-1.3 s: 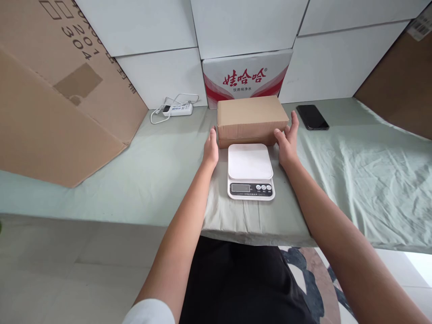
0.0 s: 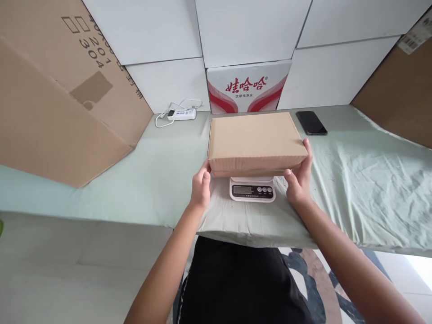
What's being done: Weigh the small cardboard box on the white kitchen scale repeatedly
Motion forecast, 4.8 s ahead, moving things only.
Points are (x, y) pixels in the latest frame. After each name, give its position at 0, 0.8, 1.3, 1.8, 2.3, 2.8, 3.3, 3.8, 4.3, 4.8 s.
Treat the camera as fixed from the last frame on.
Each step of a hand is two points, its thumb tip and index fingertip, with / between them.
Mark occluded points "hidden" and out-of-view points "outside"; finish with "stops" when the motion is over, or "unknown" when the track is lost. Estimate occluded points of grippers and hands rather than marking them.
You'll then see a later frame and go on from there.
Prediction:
small brown cardboard box: (256, 144) (258, 145) (264, 109) (252, 125) stops
left hand: (206, 171)/(217, 155) (207, 169)/(214, 151) (205, 129)/(222, 121) (216, 130)/(225, 129) (212, 130)/(217, 128) (207, 129)/(215, 128) (207, 129)/(215, 128) (216, 130)/(224, 129) stops
right hand: (283, 178)/(300, 142) (295, 171)/(305, 140) (297, 136)/(317, 97) (274, 133)/(283, 114) (267, 143)/(291, 111) (258, 187)/(280, 184) (257, 193)/(275, 186) (275, 134)/(284, 127) (264, 139)/(270, 123) (265, 137)/(270, 124)

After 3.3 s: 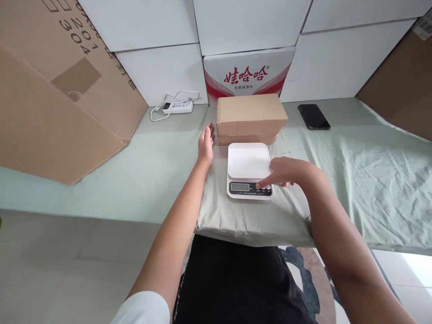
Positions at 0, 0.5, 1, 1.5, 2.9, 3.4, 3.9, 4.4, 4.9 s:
small brown cardboard box: (250, 119) (250, 119) (250, 119) (250, 119) (251, 117) (253, 117) (258, 104) (260, 142) (261, 141)
left hand: (204, 122)/(212, 121) (213, 123)/(222, 123) (216, 123)/(223, 123) stops
right hand: (256, 190)/(275, 182) (276, 128)/(286, 120) (264, 133)/(271, 116) (266, 131)/(271, 117) (267, 135)/(271, 113) (269, 132)/(276, 110) (280, 135)/(303, 94) (286, 175)/(316, 127) (285, 171)/(310, 126)

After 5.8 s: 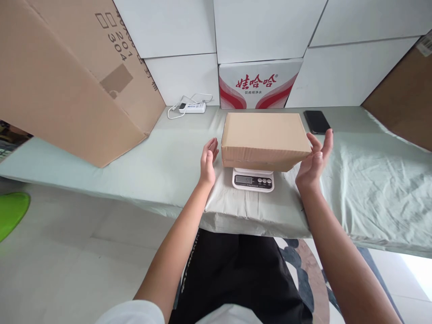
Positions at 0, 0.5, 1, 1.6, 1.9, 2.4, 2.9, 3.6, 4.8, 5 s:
small brown cardboard box: (265, 141) (265, 141) (265, 141) (275, 106) (261, 111) (259, 119) (259, 120) (268, 135) (264, 140) (263, 140)
left hand: (208, 149)/(215, 139) (207, 148)/(214, 139) (210, 150)/(219, 138) (215, 126)/(228, 113) (221, 117)/(231, 116) (222, 120)/(229, 120) (222, 121)/(233, 122) (219, 156)/(228, 141) (218, 156)/(225, 144) (218, 156)/(225, 144)
right hand: (314, 154)/(325, 130) (317, 151)/(316, 134) (308, 157)/(308, 137) unknown

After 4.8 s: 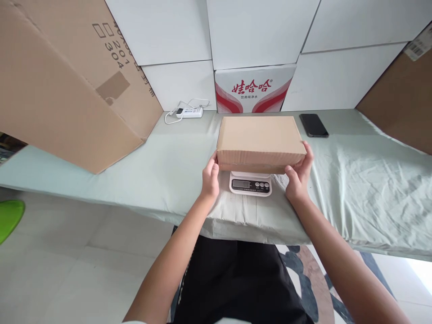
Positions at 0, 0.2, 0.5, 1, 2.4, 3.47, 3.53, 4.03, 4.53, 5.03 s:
small brown cardboard box: (260, 144) (259, 144) (259, 144) (260, 144) (260, 144) (275, 113) (273, 106) (257, 123) stops
left hand: (214, 161)/(222, 149) (214, 161)/(222, 149) (214, 161)/(221, 149) (213, 160)/(221, 149) (214, 159)/(221, 147) (210, 138)/(225, 127) (216, 126)/(228, 120) (224, 126)/(230, 128) (219, 126)/(224, 124) (206, 124)/(215, 121)
right hand: (283, 169)/(300, 143) (283, 169)/(300, 143) (283, 169)/(299, 143) (285, 166)/(298, 143) (287, 165)/(299, 140) (292, 154)/(312, 121) (290, 142)/(313, 108) (270, 137)/(281, 120) (277, 136)/(285, 124) (281, 133)/(289, 123)

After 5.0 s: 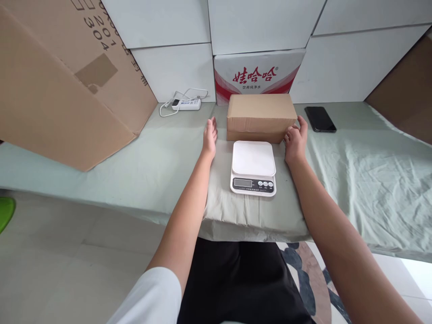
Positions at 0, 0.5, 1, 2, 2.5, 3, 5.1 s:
small brown cardboard box: (261, 117) (260, 118) (260, 118) (273, 103) (262, 139) (263, 139) (271, 136)
left hand: (204, 117)/(214, 114) (209, 118)/(221, 117) (211, 118)/(223, 117) (226, 127)/(232, 113) (216, 167)/(224, 146) (218, 168)/(223, 146) (209, 122)/(212, 135)
right hand: (286, 128)/(294, 117) (284, 129)/(290, 118) (283, 130)/(289, 119) (290, 139)/(321, 101) (282, 173)/(311, 142) (286, 171)/(311, 141) unknown

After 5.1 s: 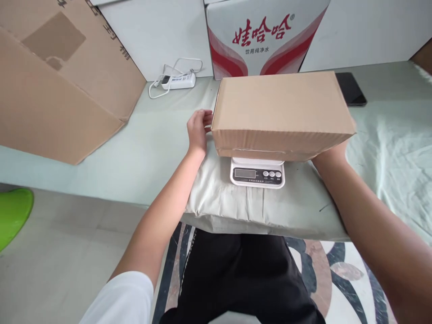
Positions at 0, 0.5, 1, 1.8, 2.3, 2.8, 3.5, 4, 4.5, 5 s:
small brown cardboard box: (281, 115) (279, 117) (285, 86) (262, 91) (261, 91) (274, 85) (283, 116) (281, 116) (265, 85) (267, 94)
left hand: (203, 100)/(208, 118) (213, 111)/(211, 125) (199, 84)/(209, 103) (217, 94)/(217, 107) (219, 94)/(218, 110) (227, 89)/(227, 95) (218, 143)/(219, 140) (208, 131)/(227, 120) (211, 85)/(229, 88) (222, 95)/(232, 98)

